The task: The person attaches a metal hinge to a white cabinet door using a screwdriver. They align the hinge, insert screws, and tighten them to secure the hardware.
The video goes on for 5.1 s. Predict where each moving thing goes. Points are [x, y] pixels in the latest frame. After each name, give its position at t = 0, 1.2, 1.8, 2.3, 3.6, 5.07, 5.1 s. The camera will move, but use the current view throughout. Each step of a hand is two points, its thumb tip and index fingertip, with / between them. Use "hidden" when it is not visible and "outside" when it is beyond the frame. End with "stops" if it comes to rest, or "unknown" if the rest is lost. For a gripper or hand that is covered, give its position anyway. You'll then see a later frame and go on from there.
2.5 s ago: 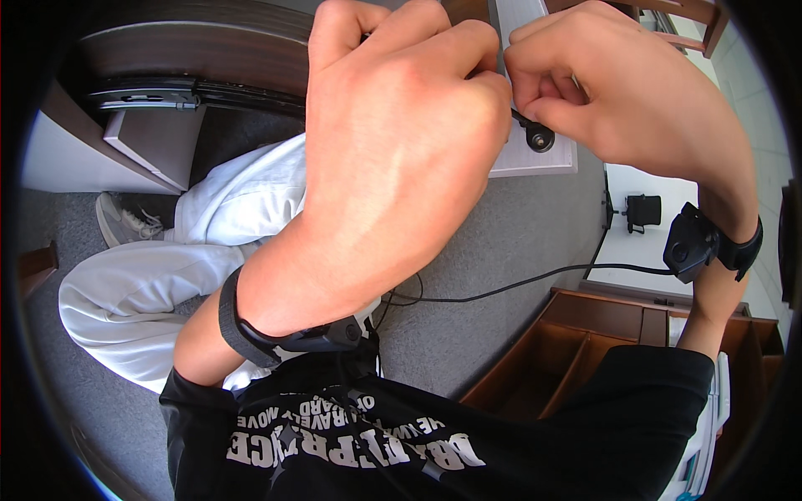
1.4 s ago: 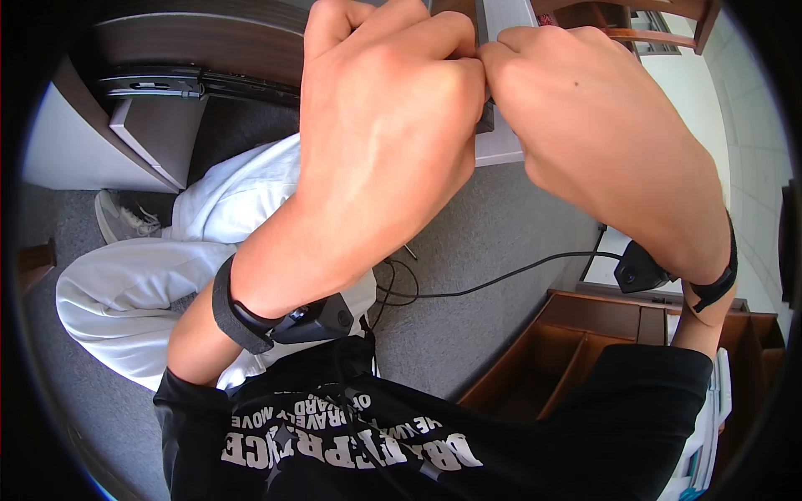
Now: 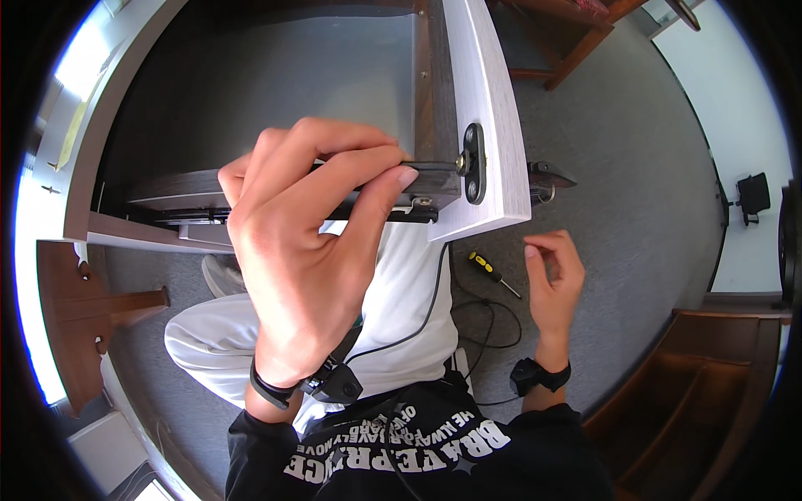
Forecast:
black and yellow screwdriver: [491, 272] [491, 272] [491, 272] [491, 272] outside [277, 75] [279, 76]
left hand: [382, 178]/[380, 168] [376, 181]/[381, 167] [379, 177]/[382, 161] [370, 164]/[374, 148] [413, 161]/[409, 158] [420, 166]/[414, 160] [420, 166]/[414, 160]
right hand: [528, 247]/[528, 242] [486, 206]/[473, 127] [476, 193]/[462, 130] [574, 227]/[585, 201] unknown

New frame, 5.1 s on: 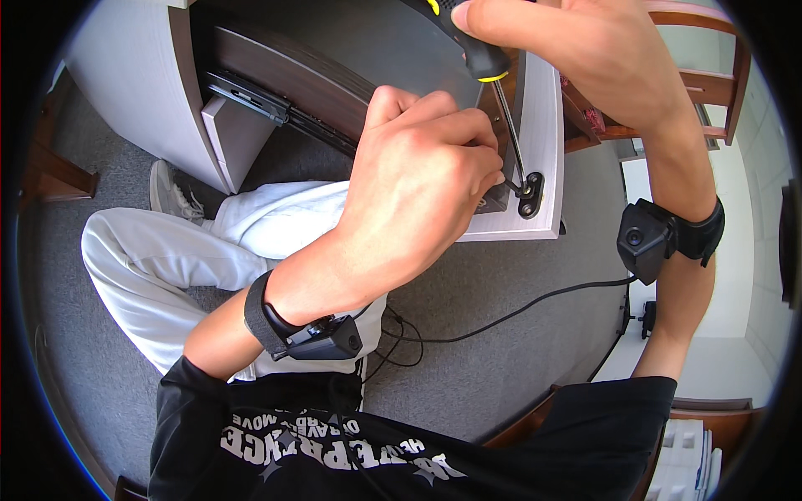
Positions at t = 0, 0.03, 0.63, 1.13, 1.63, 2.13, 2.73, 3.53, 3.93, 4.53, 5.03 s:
black and yellow screwdriver: [489, 68] [489, 69] [484, 72] [433, 79] [409, 78] [402, 74] [391, 85] [379, 68] [371, 63] [356, 81] [355, 84]
black metal hinge with pin: [516, 189] [516, 189] [516, 190] [516, 188] [513, 189] [510, 189] [509, 188] [502, 188] stops
small brass screw: [526, 192] [526, 192] [526, 192] [526, 192] [526, 192] [523, 191] [520, 190] [505, 189] [507, 189] [505, 188] [500, 191]
left hand: [483, 177]/[485, 172] [483, 177]/[486, 172] [484, 179]/[485, 174] [484, 174]/[484, 168] [477, 176]/[477, 165] [471, 179]/[476, 170] [473, 176]/[478, 169] [466, 175]/[471, 166] [465, 175]/[470, 166] stops
right hand: [483, 22]/outside [481, 23]/outside [469, 29]/outside outside outside outside outside [598, 64]/[568, 30] outside outside outside

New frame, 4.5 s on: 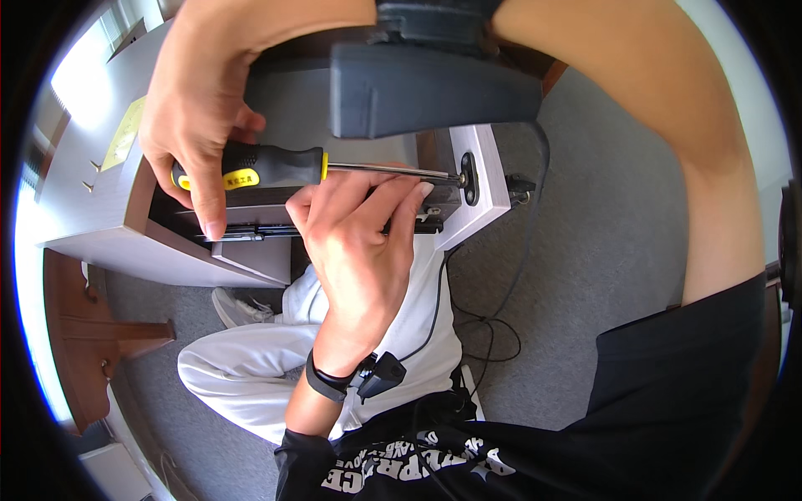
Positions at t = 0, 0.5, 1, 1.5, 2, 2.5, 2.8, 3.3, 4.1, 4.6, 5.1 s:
black and yellow screwdriver: [303, 165] [307, 164] [310, 154] [307, 152] [317, 138] [312, 86] [611, 108] [645, 269] [503, 322] [366, 368] [324, 307]
left hand: [414, 195]/[410, 187] [416, 193]/[412, 188] [418, 192]/[415, 187] [420, 195]/[419, 185] [428, 186]/[424, 177] [427, 194]/[420, 189] [423, 193]/[421, 185] [426, 194]/[432, 185] [416, 204]/[420, 155] [380, 367]/[321, 292] [346, 331]/[249, 252]
right hand: [216, 81]/[203, 88] [183, 102]/[177, 109] [158, 117]/[156, 123] [169, 120]/[166, 130] [173, 106]/[159, 125] [212, 54]/[171, 75] unknown

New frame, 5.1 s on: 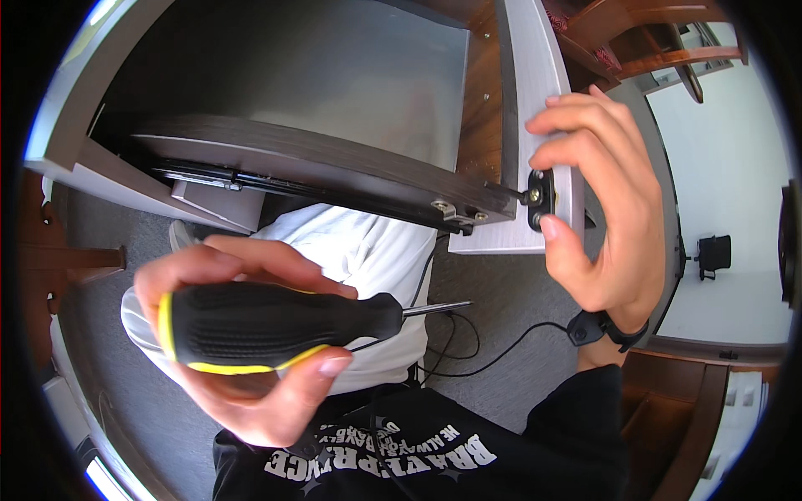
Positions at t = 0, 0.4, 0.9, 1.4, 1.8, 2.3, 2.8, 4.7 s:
black and yellow screwdriver: [320, 323] [288, 282] [281, 287] [228, 318] [243, 326] [308, 223] [327, 250] [299, 230]
left hand: [345, 360]/[218, 216] [195, 380]/[127, 167] [152, 319]/[129, 186] [136, 221]/[55, 208] [169, 294]/[109, 214] [215, 271]/[146, 127] [220, 259]/[144, 161] [190, 260]/[152, 152]
right hand: [559, 231]/[557, 169] [564, 242]/[561, 181] [563, 240]/[552, 172] [569, 252]/[559, 185] [568, 249]/[559, 185] [561, 243]/[557, 183] stops

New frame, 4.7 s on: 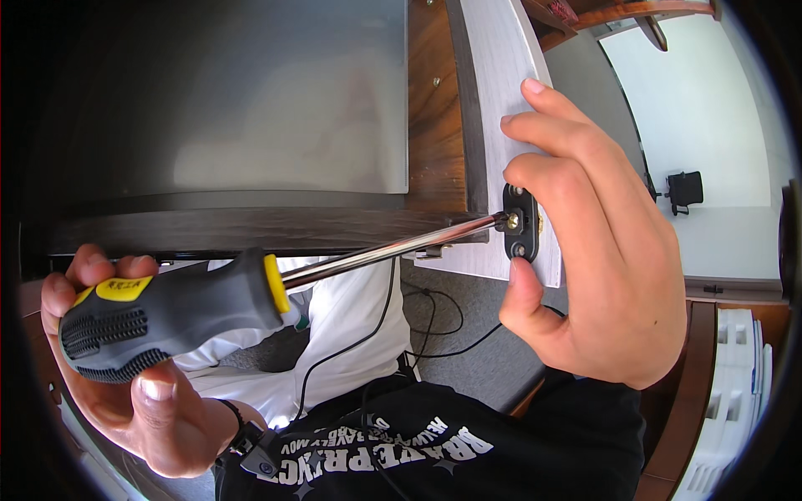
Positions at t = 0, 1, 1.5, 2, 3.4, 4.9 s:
black and yellow screwdriver: [244, 294] [269, 339] [256, 302] [243, 222] [252, 159] [253, 165]
black metal hinge with pin: [504, 222] [505, 219] [501, 217] [503, 219] [511, 206] [511, 201]
small brass screw: [513, 220] [513, 220] [513, 220] [506, 210] [514, 197] hidden
left hand: [149, 375]/[73, 258] [234, 435]/[120, 369] [201, 391]/[113, 298] [111, 281]/[102, 158] [125, 185]/[120, 135] [160, 224]/[119, 142]
right hand: [546, 260]/[530, 190] [529, 249]/[534, 204] [525, 245]/[530, 196] [532, 240]/[535, 197] [531, 205]/[534, 189] [530, 204]/[531, 187]

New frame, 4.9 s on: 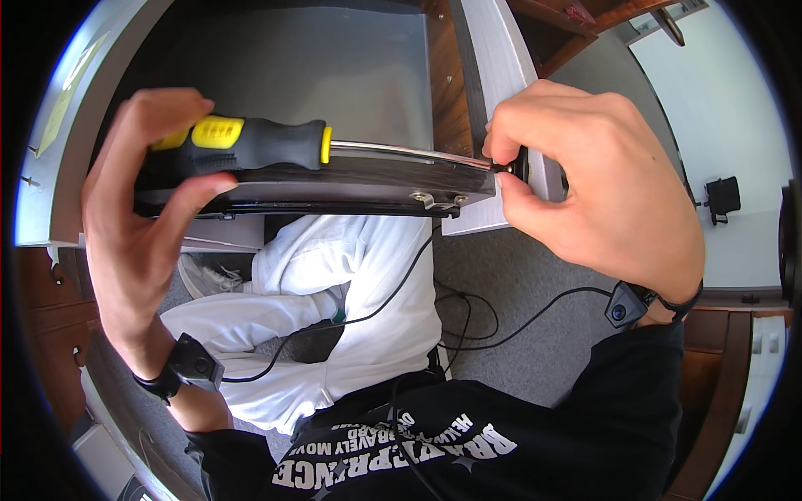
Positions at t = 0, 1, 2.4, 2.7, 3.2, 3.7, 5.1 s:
black and yellow screwdriver: [298, 144] [297, 142] [242, 293] [238, 291] [121, 397] hidden hidden
left hand: [222, 183]/[195, 119] [197, 167]/[191, 135] [194, 326]/[157, 326] [205, 340]/[164, 338] [146, 426]/[101, 390] unknown
right hand: [526, 175]/[523, 157] [525, 176]/[524, 159] [535, 207]/[515, 165] [540, 213]/[498, 151] [570, 270]/[588, 209] [567, 264]/[569, 235] [547, 230]/[587, 150]

